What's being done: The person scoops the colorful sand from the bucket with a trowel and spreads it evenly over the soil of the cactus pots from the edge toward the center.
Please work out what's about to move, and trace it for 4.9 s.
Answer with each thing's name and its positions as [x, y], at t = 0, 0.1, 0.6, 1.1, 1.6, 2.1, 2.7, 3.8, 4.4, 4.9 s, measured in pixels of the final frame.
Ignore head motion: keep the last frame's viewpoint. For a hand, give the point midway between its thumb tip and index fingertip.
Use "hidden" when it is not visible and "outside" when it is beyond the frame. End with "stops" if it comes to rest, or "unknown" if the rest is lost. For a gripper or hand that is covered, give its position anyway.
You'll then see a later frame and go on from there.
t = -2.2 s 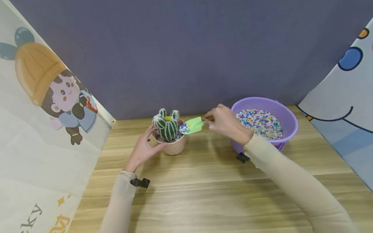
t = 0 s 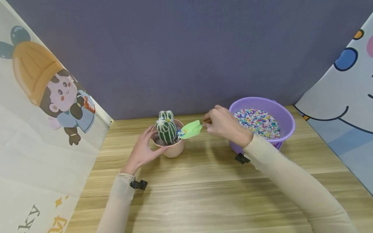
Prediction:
green trowel with wooden handle: [193, 129] [193, 130] [192, 131] [192, 131] [192, 133] [193, 133] [194, 132] [201, 124] [214, 119] [225, 116]
left hand: [164, 141] [163, 141] [163, 141] [160, 138] [162, 139] [162, 140] [163, 141] [155, 129] [163, 129] [191, 137]
right hand: [205, 125] [204, 125] [204, 127] [204, 127] [203, 127] [205, 127] [206, 127] [217, 121] [232, 117] [244, 115]

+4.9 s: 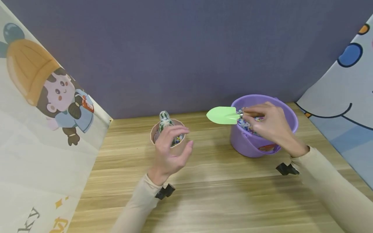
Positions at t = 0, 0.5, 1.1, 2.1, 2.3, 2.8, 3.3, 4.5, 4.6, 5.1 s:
green trowel with wooden handle: [226, 115] [241, 116] [257, 117] [258, 121] [259, 122] [264, 117] [266, 119] [268, 119] [268, 118] [263, 119]
left hand: [192, 137] [217, 140] [237, 127] [243, 127] [243, 127] [242, 126] [242, 125] [241, 125] [240, 125] [232, 130]
right hand: [245, 114] [262, 117] [279, 117] [274, 118] [276, 118] [286, 116] [288, 118] [291, 119] [291, 119] [286, 119]

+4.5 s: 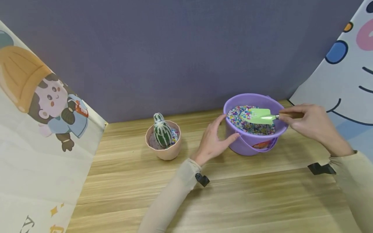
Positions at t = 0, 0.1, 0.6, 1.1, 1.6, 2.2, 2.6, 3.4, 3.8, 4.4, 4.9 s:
green trowel with wooden handle: [261, 116] [260, 116] [256, 117] [244, 118] [232, 120] [216, 125] [211, 129] [198, 131] [191, 131] [188, 131] [187, 131]
left hand: [234, 124] [234, 124] [226, 129] [217, 132] [208, 137] [197, 140] [183, 144] [154, 144] [150, 140] [153, 140] [155, 142]
right hand: [283, 116] [282, 116] [277, 116] [266, 117] [253, 117] [234, 122] [228, 125] [214, 126] [206, 126] [201, 125] [199, 125]

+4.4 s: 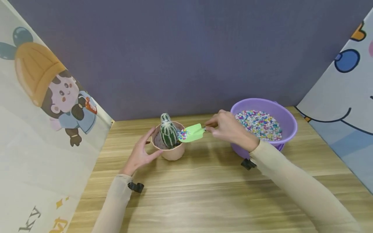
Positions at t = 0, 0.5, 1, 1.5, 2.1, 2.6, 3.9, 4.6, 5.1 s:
green trowel with wooden handle: [194, 133] [193, 132] [194, 132] [193, 132] [193, 133] [194, 132] [201, 129] [209, 121] [220, 120]
left hand: [159, 140] [161, 141] [163, 142] [163, 143] [165, 147] [165, 146] [163, 140] [174, 147] [201, 156]
right hand: [207, 128] [205, 127] [206, 126] [204, 127] [205, 128] [206, 130] [215, 125] [227, 119] [239, 120]

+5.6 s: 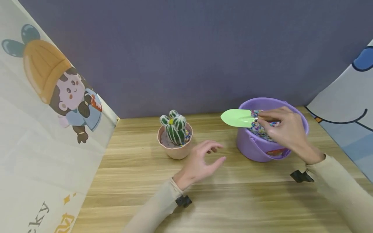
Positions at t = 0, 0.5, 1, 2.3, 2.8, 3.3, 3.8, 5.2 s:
green trowel with wooden handle: [241, 118] [254, 117] [275, 124] [274, 120] [274, 119] [275, 119] [273, 119] [248, 124]
left hand: [227, 155] [240, 147] [250, 140] [254, 137] [254, 136] [254, 135] [249, 134] [218, 140]
right hand: [262, 118] [277, 118] [297, 122] [296, 120] [298, 121] [299, 120] [297, 120] [271, 123]

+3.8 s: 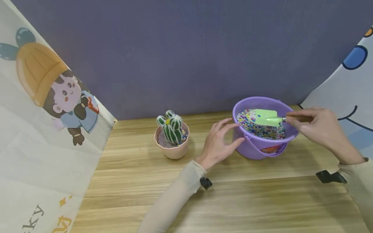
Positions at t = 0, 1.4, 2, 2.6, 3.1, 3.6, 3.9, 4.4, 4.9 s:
green trowel with wooden handle: [267, 118] [243, 122] [227, 126] [215, 131] [207, 133] [199, 135] stops
left hand: [244, 133] [214, 139] [200, 141] [182, 140] [166, 139] [163, 139] [164, 141] [166, 143] [167, 141]
right hand: [290, 118] [264, 121] [247, 124] [233, 128] [224, 129] [215, 131] [212, 131] [211, 129] [210, 128]

